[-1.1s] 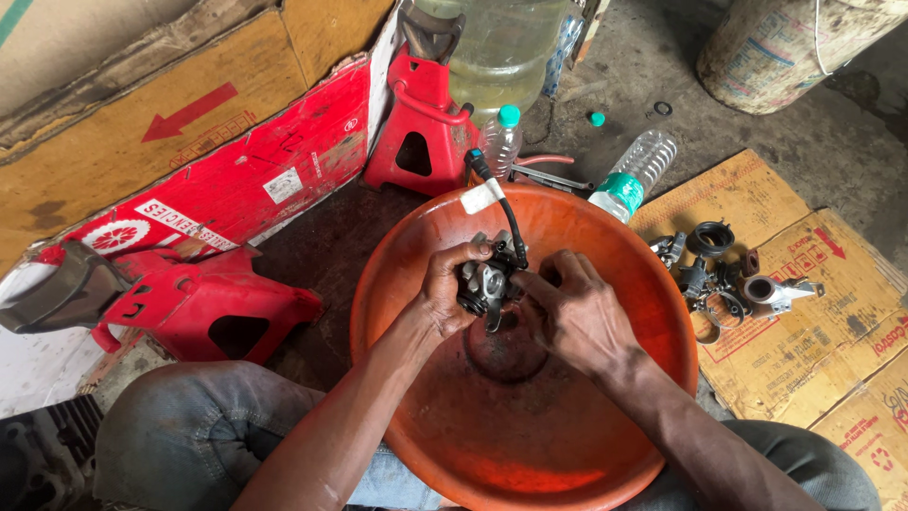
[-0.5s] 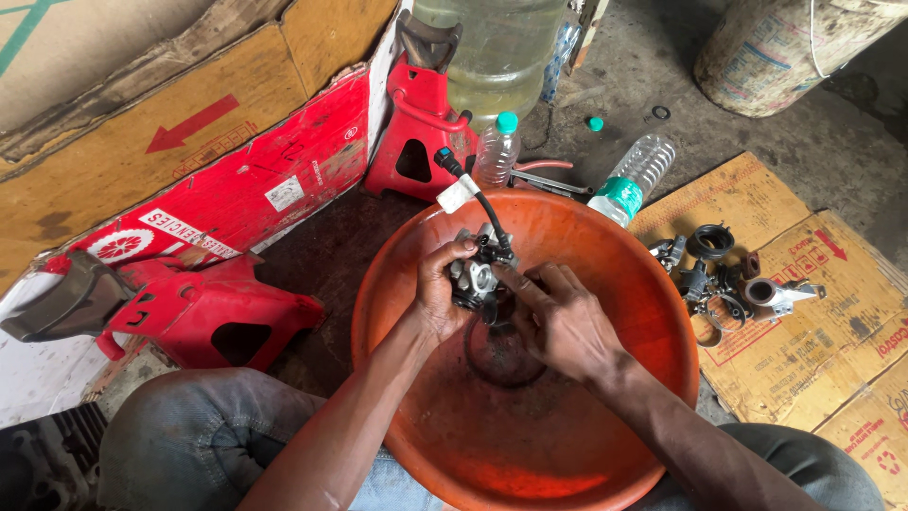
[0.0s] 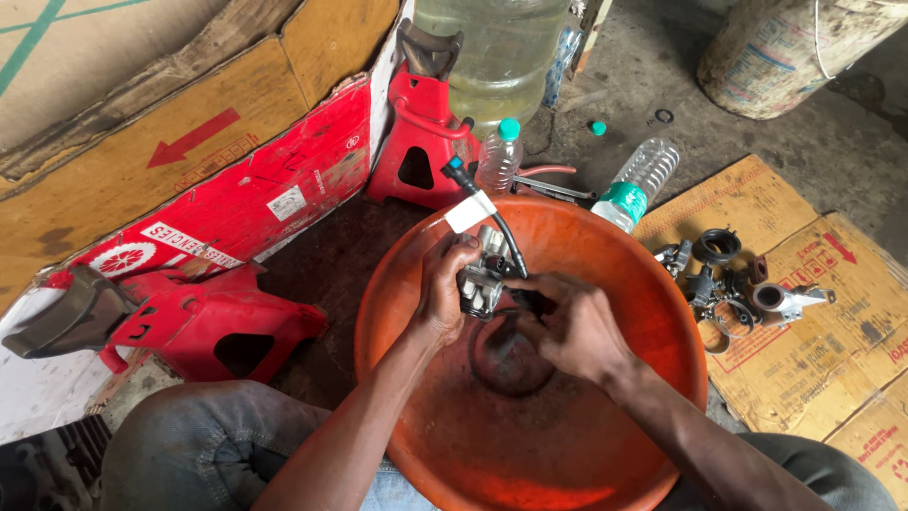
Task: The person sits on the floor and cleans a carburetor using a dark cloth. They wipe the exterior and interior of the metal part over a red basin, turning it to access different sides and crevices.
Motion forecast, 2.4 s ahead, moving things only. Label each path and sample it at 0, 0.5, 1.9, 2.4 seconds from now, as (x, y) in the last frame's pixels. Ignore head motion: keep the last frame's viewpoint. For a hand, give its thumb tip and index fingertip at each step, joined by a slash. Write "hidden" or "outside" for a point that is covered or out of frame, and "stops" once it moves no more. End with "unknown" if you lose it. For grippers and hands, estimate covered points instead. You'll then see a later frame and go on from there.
metal carburetor with black hose: (484, 277) (477, 276) (497, 301) (480, 279)
dark cloth: (532, 302) (561, 306) (534, 287) (509, 318)
left hand: (467, 243)/(472, 245) (465, 240)/(470, 245) (483, 250)/(510, 280) (461, 240)/(492, 244)
right hand: (529, 320)/(517, 282) (567, 305)/(559, 290) (535, 302)/(508, 274) (527, 335)/(499, 307)

